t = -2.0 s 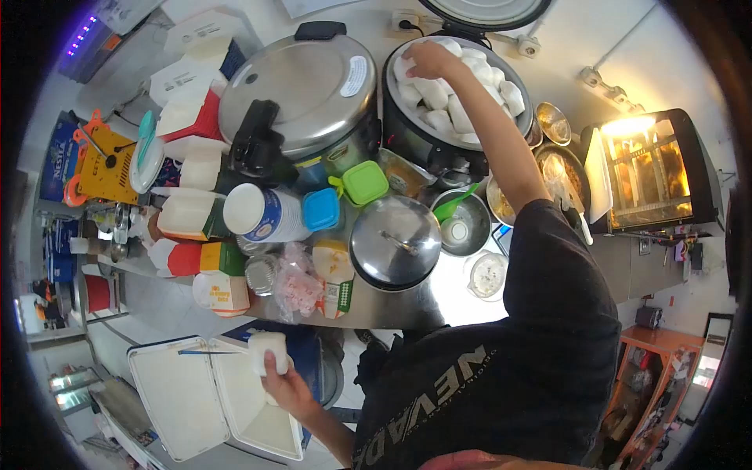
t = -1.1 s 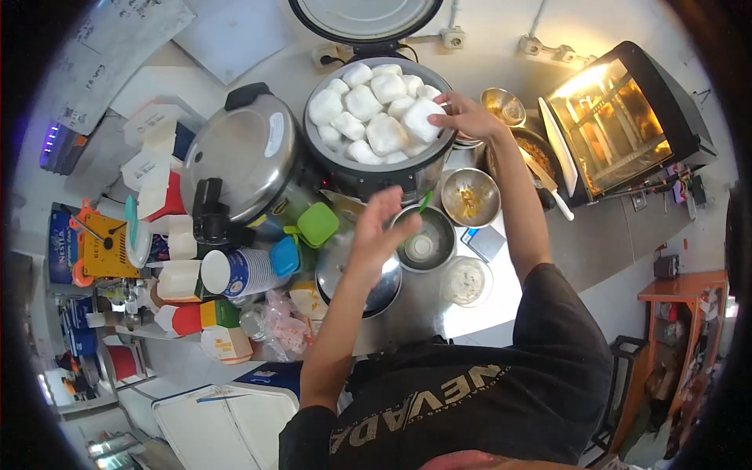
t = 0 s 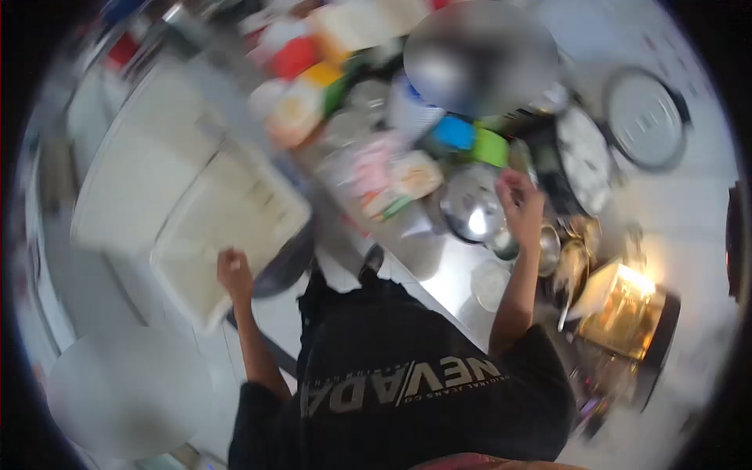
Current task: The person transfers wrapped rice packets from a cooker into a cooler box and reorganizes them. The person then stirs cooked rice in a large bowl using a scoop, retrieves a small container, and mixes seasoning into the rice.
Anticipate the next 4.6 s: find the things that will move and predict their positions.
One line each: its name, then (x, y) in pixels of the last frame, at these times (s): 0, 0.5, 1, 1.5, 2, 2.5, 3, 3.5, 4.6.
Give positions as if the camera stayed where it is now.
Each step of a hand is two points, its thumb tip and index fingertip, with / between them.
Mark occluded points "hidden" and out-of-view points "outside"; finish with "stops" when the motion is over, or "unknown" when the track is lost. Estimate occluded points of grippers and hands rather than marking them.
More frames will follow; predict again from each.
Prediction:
blue and white cooler box: (229, 235) (157, 261) (162, 245) (221, 233) (265, 243) (276, 236) (305, 219) (289, 213) (271, 234)
rice cooker lid: (645, 119) (645, 119) (645, 119) (645, 119) (645, 119) (645, 119) (646, 120) (641, 125) (595, 158)
white wrapped rice packet: hidden (190, 269) (212, 260) (344, 147) (587, 171) (584, 175) (582, 168) (582, 168) hidden
left hand: (240, 252)/(233, 251) (213, 281)/(212, 283) (216, 282)/(215, 284) (223, 270)/(222, 276) (270, 243)/(261, 250) (271, 240)/(260, 252) (291, 242)/(267, 245) (292, 238)/(270, 242) (302, 256)/(270, 245)
right hand: (499, 184)/(505, 174) (234, 251)/(243, 243) (225, 271)/(233, 252) (350, 159)/(358, 141) (590, 157)/(597, 161) (586, 160)/(591, 162) (675, 123)/(687, 135) (687, 143)/(685, 145) (602, 216)/(615, 215)

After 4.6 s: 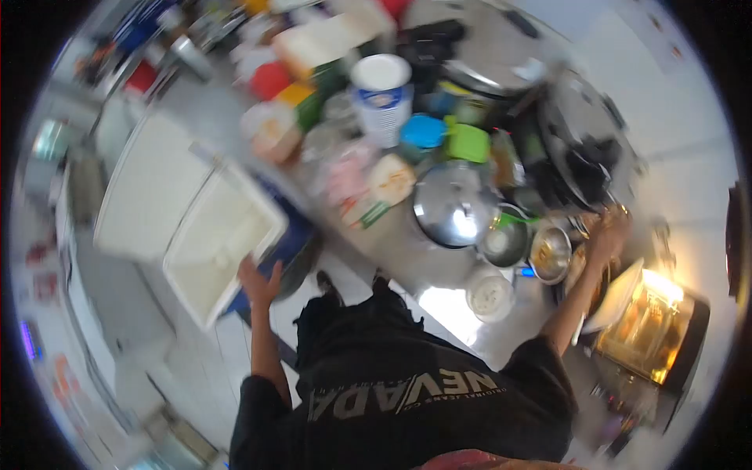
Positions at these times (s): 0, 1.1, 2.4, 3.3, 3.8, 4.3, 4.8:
blue and white cooler box: (229, 243) (207, 244) (177, 194) (146, 138) (134, 120) (124, 105) (121, 93)
grey lidded bin: (303, 264) hidden (246, 220) (195, 171) (183, 150) (168, 133) (156, 122)
left hand: (278, 265)/(249, 255) (230, 293)/(222, 290) (180, 210)/(173, 216) (140, 151)/(135, 159) (131, 124)/(128, 133) (124, 107)/(120, 116) (120, 99)/(116, 105)
right hand: (604, 209)/(620, 206) (322, 289)/(331, 289) (239, 198)/(247, 203) (192, 149)/(197, 156) (180, 128)/(183, 137) (165, 112)/(167, 121) (155, 101)/(156, 113)

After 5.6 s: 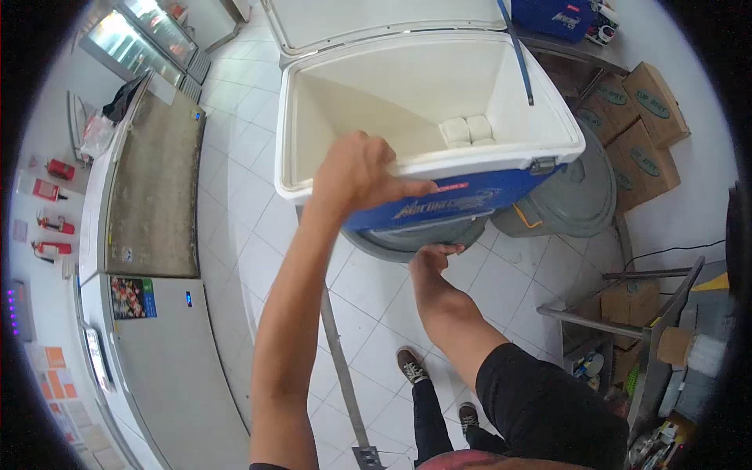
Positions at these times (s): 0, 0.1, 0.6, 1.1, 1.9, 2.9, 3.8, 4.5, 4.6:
blue and white cooler box: (423, 129) (419, 109) (412, 76) (374, 38) (394, 61) (389, 107) (403, 67) (380, 40) (384, 40)
grey lidded bin: (411, 239) (413, 234) hidden hidden hidden (349, 49) hidden hidden hidden
left hand: (428, 190)/(379, 167) (425, 175)/(377, 156) (414, 163)/(388, 134) (282, 106)/(255, 79) (310, 116)/(301, 129) (329, 78)/(320, 77) (492, 52)/(508, 55) outside outside
right hand: (462, 251)/(432, 254) (461, 241)/(433, 246) (439, 231)/(424, 245) (542, 285)/(534, 290) (533, 57)/(541, 82) (533, 191)/(517, 231) (298, 97)/(294, 109) (275, 83)/(275, 96) (267, 87)/(269, 105)

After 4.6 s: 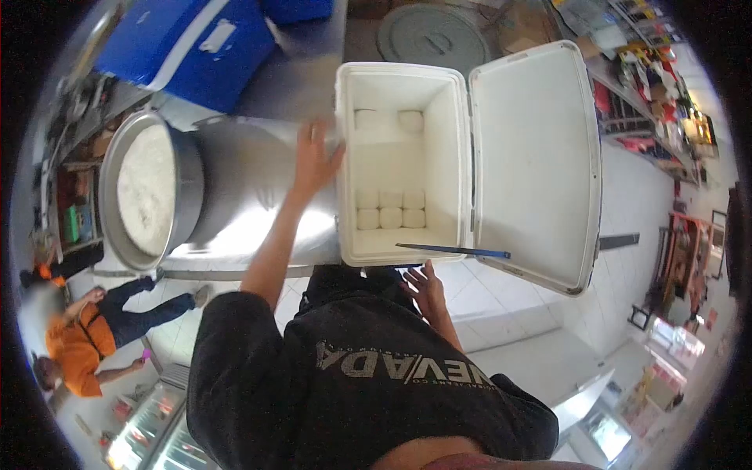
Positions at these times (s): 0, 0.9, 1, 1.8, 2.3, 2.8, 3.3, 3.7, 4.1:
blue cooler box of pink packets: (188, 49) (156, 65) (157, 65) (182, 83) (193, 122) (158, 167) (181, 107) (203, 100) (215, 90)
left hand: (340, 143)/(327, 120) (238, 244)/(242, 233) (221, 242)/(227, 231) (239, 277)/(238, 259) (168, 181)/(159, 176) (43, 186)/(52, 147) (225, 191)/(208, 176) (229, 182)/(211, 173) (238, 184)/(221, 168)
right hand: (427, 265)/(415, 268) (222, 27)/(231, 36) (220, 13)/(223, 21) (222, 70)/(253, 63) (265, 146)/(285, 144) (186, 177)/(214, 62) outside outside (424, 97)/(439, 95)

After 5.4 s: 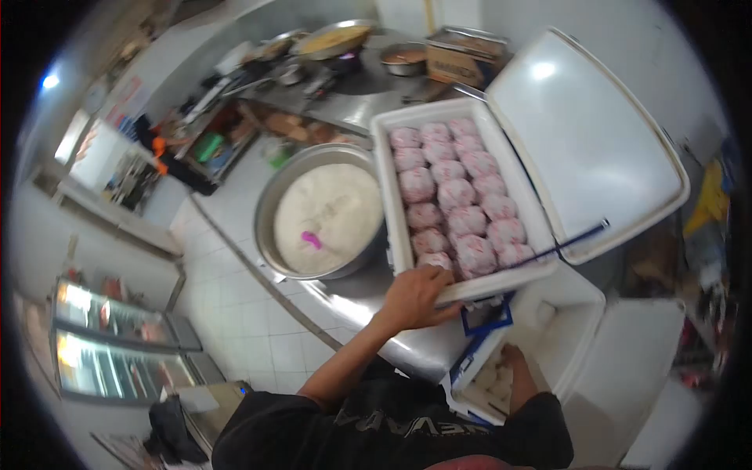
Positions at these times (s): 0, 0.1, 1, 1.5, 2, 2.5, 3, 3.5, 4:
white wrapped rice packet: (501, 356) (505, 355) (423, 262) (449, 266) (438, 266) (440, 267) (443, 264) (444, 263) (435, 270)
white wrapped rice packet: hidden hidden hidden hidden hidden hidden hidden (527, 281) (426, 234)
left hand: (458, 302)/(451, 285) (457, 300)/(451, 284) (419, 269)/(398, 236) (460, 272)/(448, 243) (452, 275)/(438, 248) (455, 276)/(441, 250) (456, 276)/(440, 248) (457, 277)/(443, 248) (444, 278)/(429, 247)
right hand: (495, 371)/(502, 353) (498, 363)/(509, 349) (434, 273)/(416, 253) (538, 318)/(538, 309) (487, 355)/(489, 350) (475, 345)/(478, 336) (483, 356)/(487, 344) (530, 305)/(533, 259) (425, 237)/(420, 223)

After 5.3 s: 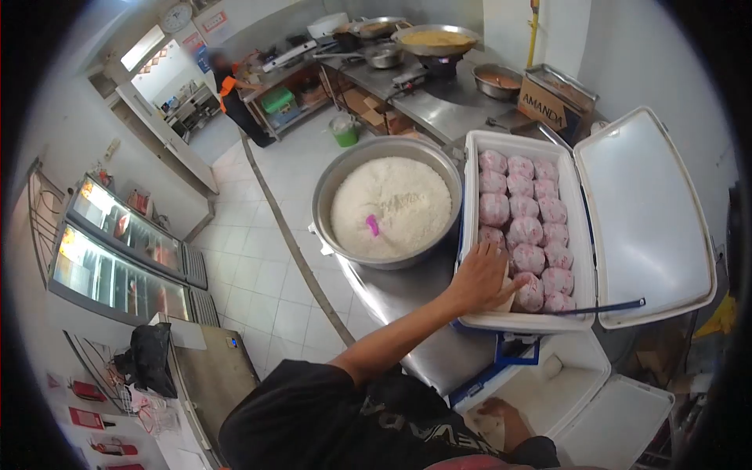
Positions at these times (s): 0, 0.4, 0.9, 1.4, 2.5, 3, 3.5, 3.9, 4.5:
white wrapped rice packet: hidden hidden hidden (485, 422) (497, 234) stops

